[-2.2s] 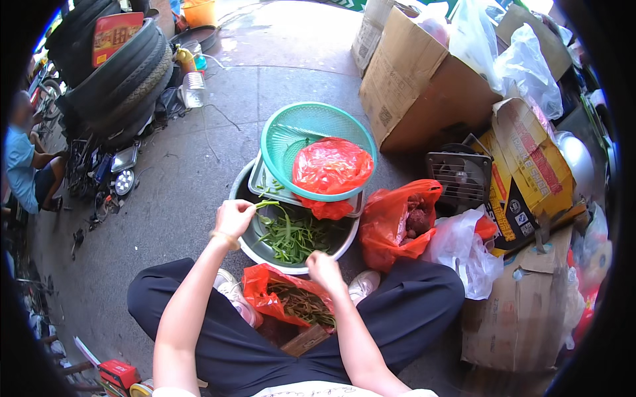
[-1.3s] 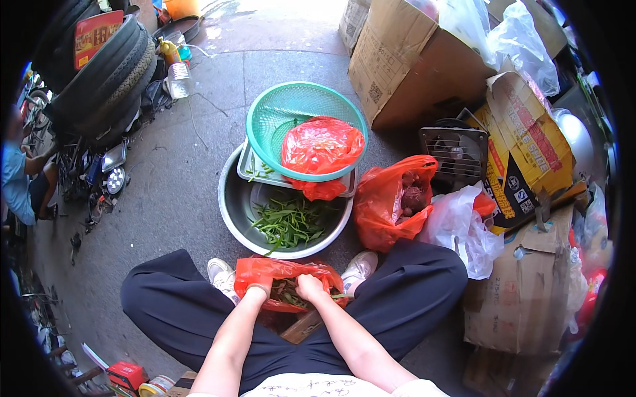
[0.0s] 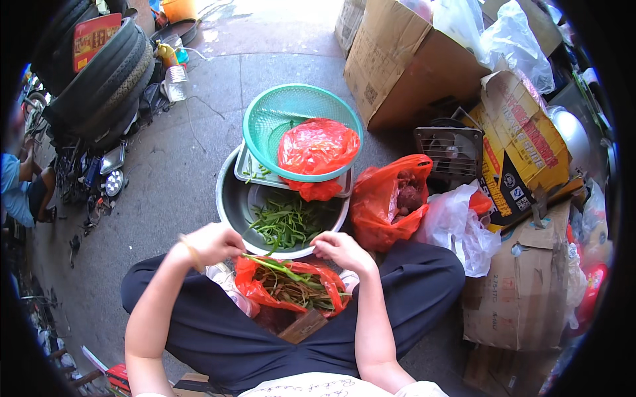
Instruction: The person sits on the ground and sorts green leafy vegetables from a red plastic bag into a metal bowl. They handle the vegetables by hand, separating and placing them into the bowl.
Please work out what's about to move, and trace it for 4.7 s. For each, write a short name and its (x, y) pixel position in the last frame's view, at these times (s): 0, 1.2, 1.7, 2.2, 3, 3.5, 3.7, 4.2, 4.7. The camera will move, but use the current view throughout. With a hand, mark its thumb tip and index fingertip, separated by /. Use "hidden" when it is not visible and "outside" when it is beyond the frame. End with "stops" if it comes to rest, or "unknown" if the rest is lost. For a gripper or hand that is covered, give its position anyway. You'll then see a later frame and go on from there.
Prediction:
green vegetable stalk: (272, 265) (256, 212) (244, 222) hidden hidden hidden hidden hidden hidden
left hand: (237, 254)/(240, 253) (225, 220)/(227, 218) (239, 220)/(241, 221) (245, 219)/(243, 220) (260, 245)/(256, 241) (281, 272)/(278, 267) (276, 277)/(274, 272) (277, 261)/(272, 257) (259, 247)/(256, 245)
right hand: (317, 244)/(314, 246) (314, 192)/(313, 189) (251, 224)/(251, 219) (289, 278)/(295, 280) (279, 281)/(279, 278) (289, 272)/(288, 268) (299, 277)/(299, 273) (301, 268)/(298, 266) (293, 251)/(286, 257)

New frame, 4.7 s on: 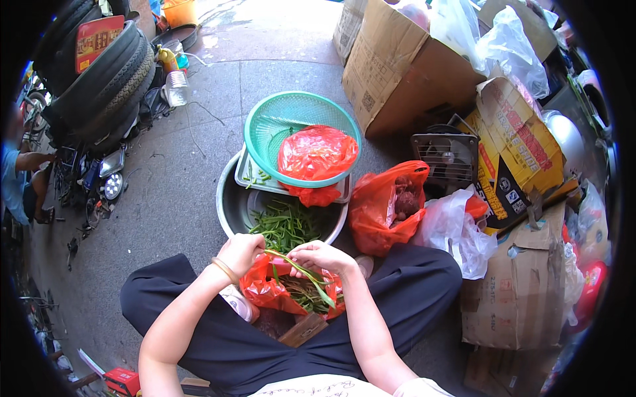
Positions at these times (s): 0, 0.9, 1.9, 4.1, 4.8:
green vegetable stalk: (296, 266) (260, 234) hidden hidden hidden
green vegetable stalk: hidden hidden hidden (290, 225) (256, 214)
left hand: (261, 250)/(258, 248) (250, 237)/(247, 235) (258, 288)/(259, 285) (265, 254)/(265, 252) (255, 214)/(256, 212)
right hand: (295, 255)/(287, 261) (307, 213)/(312, 205) (292, 294)/(292, 291) (288, 239)/(284, 233) (307, 230)/(315, 221)

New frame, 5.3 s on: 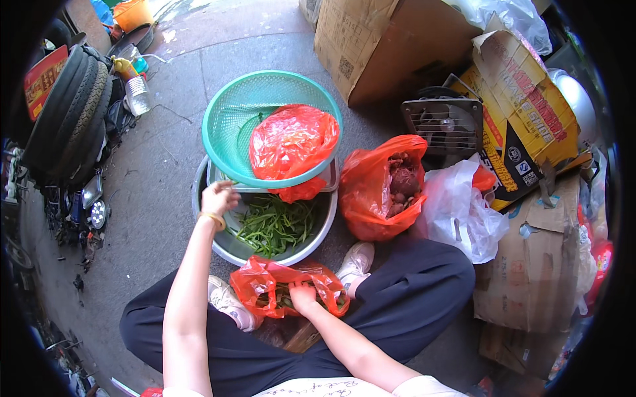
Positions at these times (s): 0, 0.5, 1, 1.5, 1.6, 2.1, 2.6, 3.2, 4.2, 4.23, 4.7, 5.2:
long leafy green stalk: hidden hidden (293, 301) (272, 273) (268, 270) (236, 230) (200, 219) (169, 220) (201, 215) (204, 212) (210, 233) (215, 242)
left hand: (234, 190)/(234, 186) (266, 284)/(265, 277) (271, 297)/(269, 297) (212, 258)/(214, 274) (210, 254)/(213, 270) (163, 227)/(171, 246) (120, 221)/(133, 240) (90, 246)/(108, 261) (155, 230)/(166, 243) (160, 229)/(170, 242) (187, 233)/(189, 240) (207, 222)/(211, 229)
right hand: (293, 290)/(293, 283) (294, 288)/(297, 283) (315, 294)/(313, 295) (290, 271)/(283, 275) (285, 268)/(280, 273) (283, 211)/(280, 214) (285, 217)/(279, 212) (247, 184)/(246, 184) (237, 209)/(238, 208) (241, 204)/(241, 204) (228, 219)/(221, 199) (275, 195)/(272, 197)

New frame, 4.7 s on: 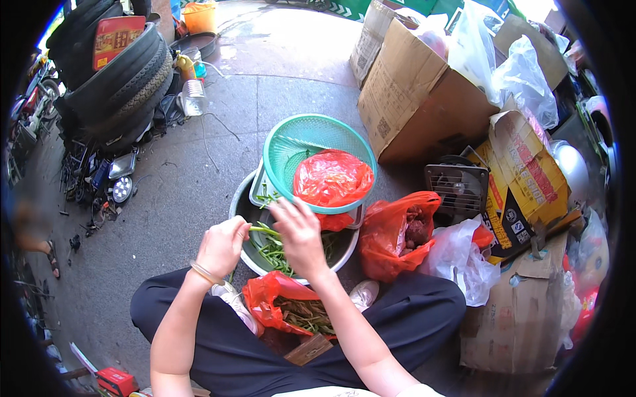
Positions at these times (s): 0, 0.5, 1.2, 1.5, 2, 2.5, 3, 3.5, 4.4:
small wooden stool: (308, 349) (308, 349) (313, 345) (312, 360) (240, 348) (222, 302) (229, 289) (215, 300) (207, 248)
left hand: (245, 225)/(242, 232) (261, 222)/(261, 231) (203, 220)/(206, 212) (232, 281)/(223, 277) (200, 255)/(197, 254) (262, 184)/(262, 184) (238, 181)/(234, 180) (205, 143)/(200, 146) (276, 102)/(270, 108)
right hand: (282, 224)/(282, 206) (319, 218)/(313, 220) (290, 359)/(285, 358) (289, 377)/(288, 376) (250, 355)/(241, 350) (194, 287)/(196, 289) (198, 280)/(199, 281) (184, 282)/(188, 287) (182, 224)/(187, 223)

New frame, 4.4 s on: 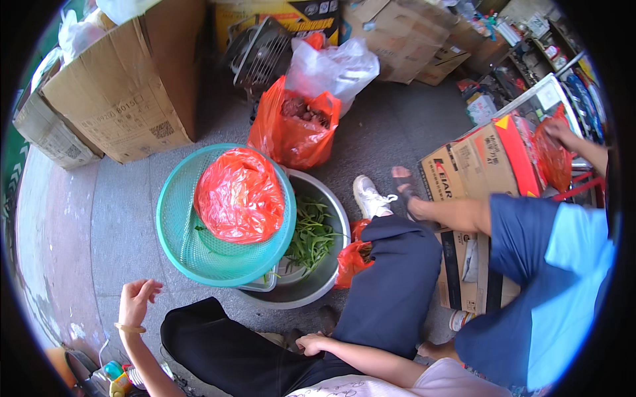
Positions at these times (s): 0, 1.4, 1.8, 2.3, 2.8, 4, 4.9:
red plastic bag of leafy greens: (354, 258) (328, 296) (323, 292) (318, 297) (316, 297) (344, 315) (344, 315)
small wooden stool: (324, 323) (334, 342) stops
green vegetable stalk: hidden hidden hidden hidden hidden (327, 310) (328, 278)
left hand: (154, 283)/(161, 290) (307, 327)/(301, 321) (327, 305)/(327, 302) (299, 318)/(295, 314) (300, 317)/(296, 309) (333, 306)/(329, 275) (322, 288)/(311, 247)
right hand: (307, 353)/(301, 349) (339, 293)/(333, 279) (346, 281)/(345, 267) (328, 286)/(333, 283) (325, 293)/(330, 290) (361, 276)/(358, 269) (339, 277)/(335, 269)

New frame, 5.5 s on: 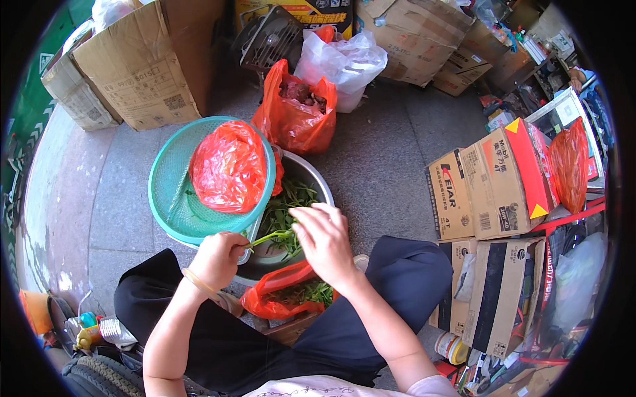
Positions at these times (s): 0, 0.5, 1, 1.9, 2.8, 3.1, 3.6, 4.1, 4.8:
green vegetable stalk: hidden hidden hidden hidden (306, 280) (311, 274) (298, 248) (279, 247) (272, 253)
left hand: (241, 249)/(245, 244) (260, 254)/(261, 253) (237, 253)/(239, 246) (274, 300)/(275, 296) (273, 288)/(273, 272) (296, 282)/(300, 277) (276, 267)/(281, 267) (267, 261)/(267, 258) (263, 252)/(261, 243)
right hand: (297, 228)/(296, 215) (280, 239)/(279, 237) (308, 268)/(310, 267) (300, 293)/(301, 288) (313, 261)/(313, 269) (325, 247)/(321, 252) (333, 224)/(322, 224) (304, 236)/(292, 225) (310, 217)/(312, 202)

